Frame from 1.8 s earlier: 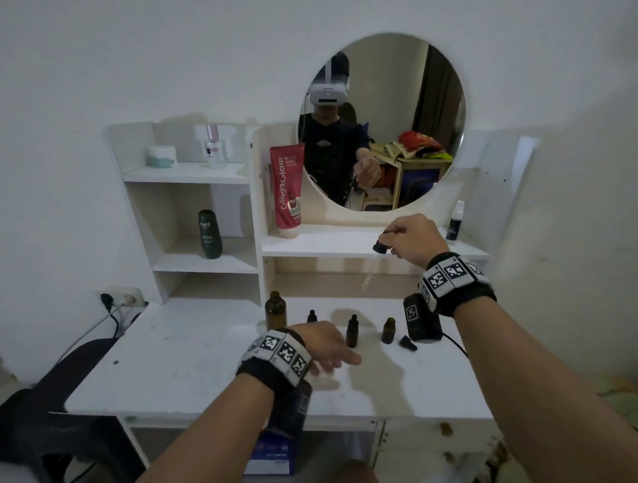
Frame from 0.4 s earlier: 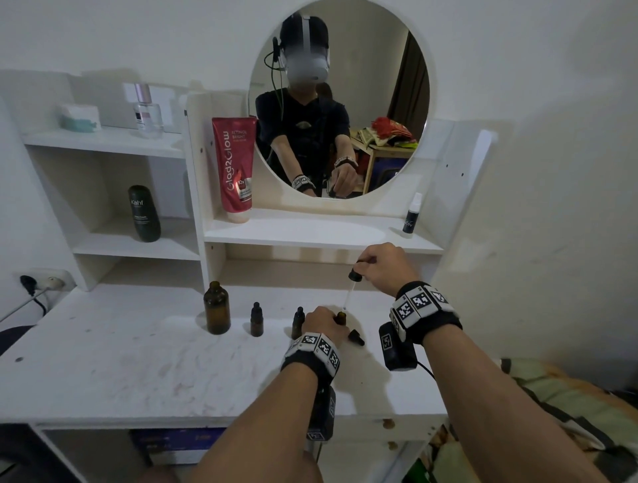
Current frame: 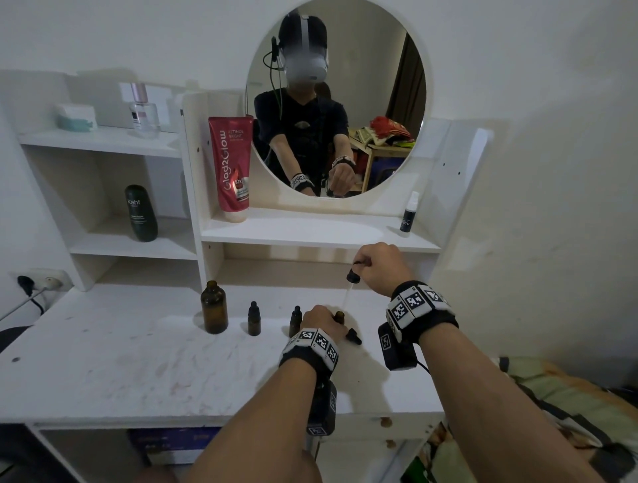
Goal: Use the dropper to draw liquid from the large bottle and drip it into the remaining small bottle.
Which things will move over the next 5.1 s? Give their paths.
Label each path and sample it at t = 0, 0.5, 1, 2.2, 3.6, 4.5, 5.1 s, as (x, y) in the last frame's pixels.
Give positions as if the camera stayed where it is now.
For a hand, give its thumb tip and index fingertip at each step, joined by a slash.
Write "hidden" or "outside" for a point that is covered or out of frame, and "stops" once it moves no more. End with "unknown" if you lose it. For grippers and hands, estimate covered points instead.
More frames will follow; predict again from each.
large glass dropper with black bulb: (353, 278) (353, 278) (353, 282) (303, 237) (208, 274) (208, 285) (209, 285)
left hand: (345, 326)/(338, 330) (345, 327)/(337, 333) (342, 325)/(333, 328) (332, 359)/(323, 340) (219, 324)/(214, 317) (222, 323)/(216, 316) (223, 323)/(213, 322)
right hand: (359, 265)/(355, 267) (361, 265)/(356, 270) (361, 268)/(356, 273) (312, 225)/(308, 225) (213, 260)/(213, 264) (214, 274)/(210, 279) (204, 276)/(207, 277)

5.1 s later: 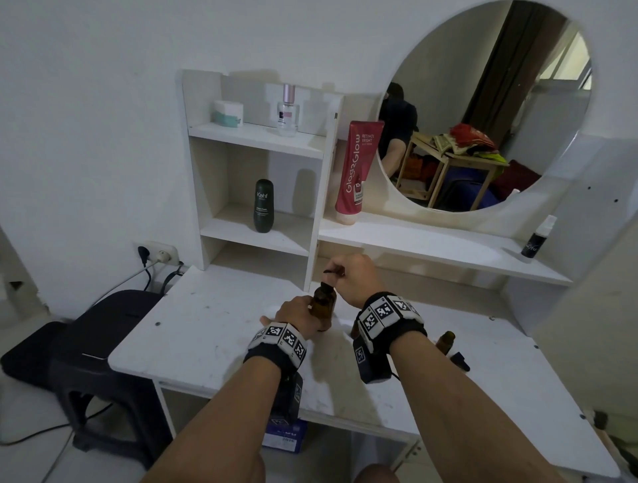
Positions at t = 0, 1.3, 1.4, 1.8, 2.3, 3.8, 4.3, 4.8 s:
large glass dropper with black bulb: (328, 285) (469, 257) (490, 267) (508, 294) (484, 301) (474, 304) stops
left hand: (331, 323)/(319, 320) (401, 364)/(372, 361) (462, 379)/(432, 369) (484, 366)/(448, 347) (451, 350)/(450, 358) (448, 348)/(449, 356) (448, 349)/(453, 357) (448, 346)/(455, 359)
right hand: (325, 275)/(326, 276) (476, 241)/(477, 243) (497, 251)/(498, 251) (512, 280)/(513, 283) (486, 289)/(488, 291) (481, 294)/(473, 297) (484, 293)/(474, 298) (490, 297)/(479, 302)

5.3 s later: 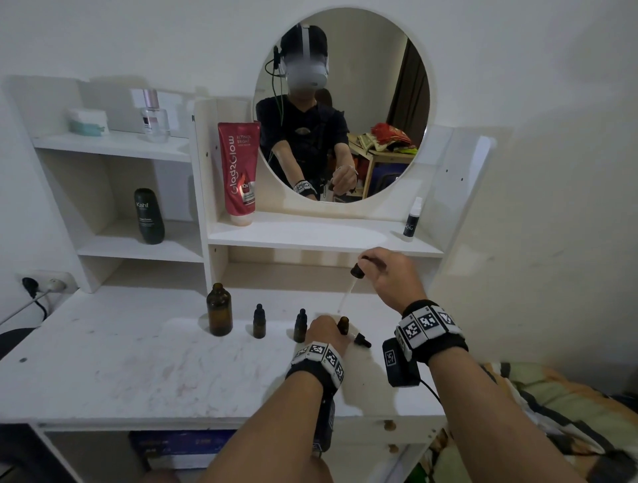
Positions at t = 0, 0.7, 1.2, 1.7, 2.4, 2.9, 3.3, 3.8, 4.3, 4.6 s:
large glass dropper with black bulb: (357, 273) (273, 238) (220, 245) (214, 288) (215, 287) (216, 286) (215, 286) (219, 251) (326, 235) (365, 265)
left hand: (343, 330)/(340, 338) (316, 360)/(300, 348) (227, 323)/(209, 305) (222, 323)/(215, 322) (222, 322)/(217, 317) (222, 322)/(217, 317) (221, 321)/(216, 319) (222, 323)/(217, 318) (250, 359)/(233, 348) (355, 367)/(331, 337)
right hand: (362, 261)/(358, 264) (276, 224)/(278, 223) (219, 231)/(223, 230) (211, 279)/(216, 280) (214, 277)/(214, 280) (217, 276)/(215, 279) (220, 276)/(214, 280) (223, 241)/(219, 239) (332, 223)/(328, 222) (371, 253)/(366, 253)

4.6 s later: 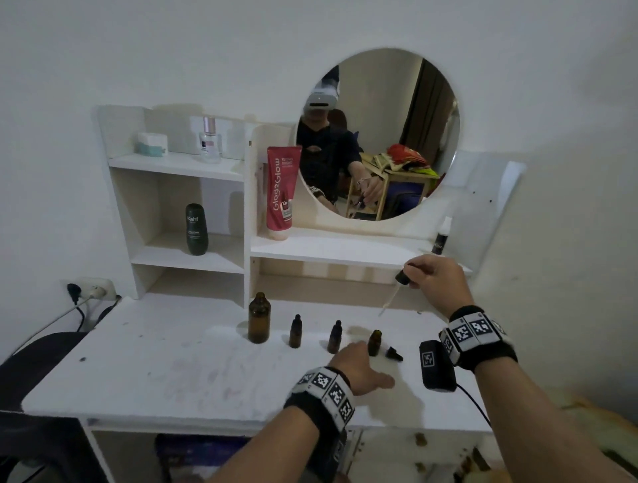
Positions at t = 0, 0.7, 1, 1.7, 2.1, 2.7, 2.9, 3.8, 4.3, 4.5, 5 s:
large glass dropper with black bulb: (402, 280) (400, 294) (396, 297) (392, 297) (391, 298) (392, 297) (391, 299) (306, 251) (269, 256) (267, 262) (259, 295)
left hand: (394, 378)/(366, 349) (378, 346)/(372, 348) (373, 339)/(367, 346) (373, 335)/(367, 347) (371, 337)/(368, 346) (373, 333)/(367, 351) (371, 334)/(369, 350) (314, 372)/(296, 369) (268, 330)/(256, 318) (266, 331)/(257, 324) (267, 333)/(258, 323)
right hand: (407, 269)/(402, 269) (404, 283)/(400, 285) (401, 286)/(396, 290) (394, 288)/(391, 291) (396, 288)/(391, 293) (401, 289)/(391, 295) (399, 291)/(390, 296) (311, 239)/(308, 239) (271, 244)/(269, 242) (270, 250)/(269, 250) (259, 288)/(259, 286)

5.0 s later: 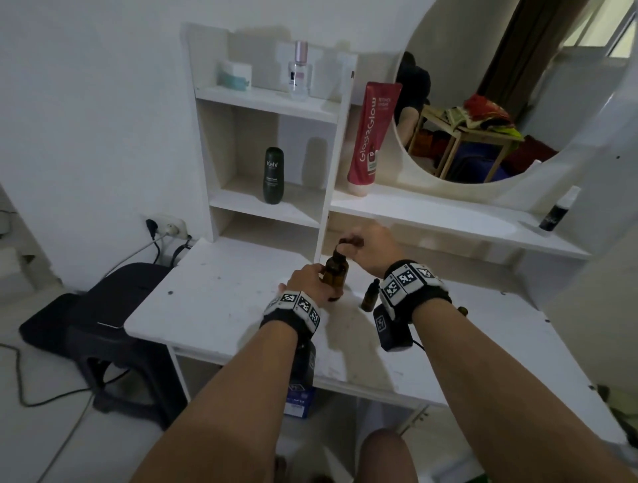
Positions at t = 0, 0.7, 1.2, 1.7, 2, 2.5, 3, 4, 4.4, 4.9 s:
large glass dropper with black bulb: (340, 253) (340, 254) (342, 251) (409, 202) (491, 228) (527, 269) (502, 275) (491, 280) stops
left hand: (341, 293)/(332, 281) (338, 292)/(332, 282) (339, 290)/(331, 283) (344, 293)/(327, 279) (363, 320)/(342, 312) (482, 344)/(450, 319) (468, 326)/(456, 326) (457, 319)/(444, 321) stops
right hand: (341, 246)/(340, 244) (344, 248)/(339, 248) (344, 242)/(342, 243) (419, 188)/(418, 189) (504, 214)/(501, 216) (540, 256)/(538, 261) (512, 262)/(511, 264) (498, 269)/(497, 274) (500, 270)/(493, 274) (505, 271)/(490, 276)

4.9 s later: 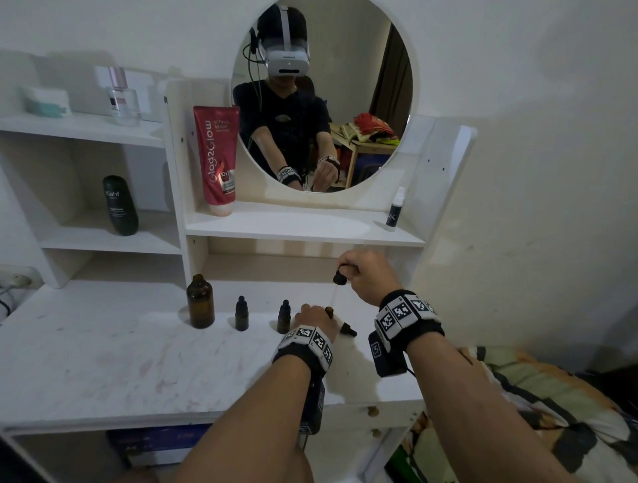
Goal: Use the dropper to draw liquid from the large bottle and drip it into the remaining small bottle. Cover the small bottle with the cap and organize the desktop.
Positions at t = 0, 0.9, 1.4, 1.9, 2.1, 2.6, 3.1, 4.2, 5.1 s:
large glass dropper with black bulb: (340, 279) (352, 241) (228, 229) (204, 238) (198, 267) (198, 274) stops
small black dropper cap: (348, 330) (348, 330) (348, 330) (348, 330) (348, 330) (348, 330) (348, 330) (347, 292) (331, 312)
left hand: (329, 317)/(320, 324) (346, 333)/(323, 326) (211, 342)/(193, 340) (211, 310)/(204, 297) (208, 311)/(204, 300) (206, 327)/(185, 313) (347, 346)/(325, 314) (329, 325)/(324, 331) (327, 325)/(324, 327)
right hand: (350, 268)/(340, 274) (361, 232)/(356, 228) (233, 217)/(231, 213) (206, 227)/(203, 225) (196, 257)/(198, 258) (215, 258)/(220, 248) (357, 321)/(360, 312) (356, 292)/(352, 286) (321, 301)/(346, 308)

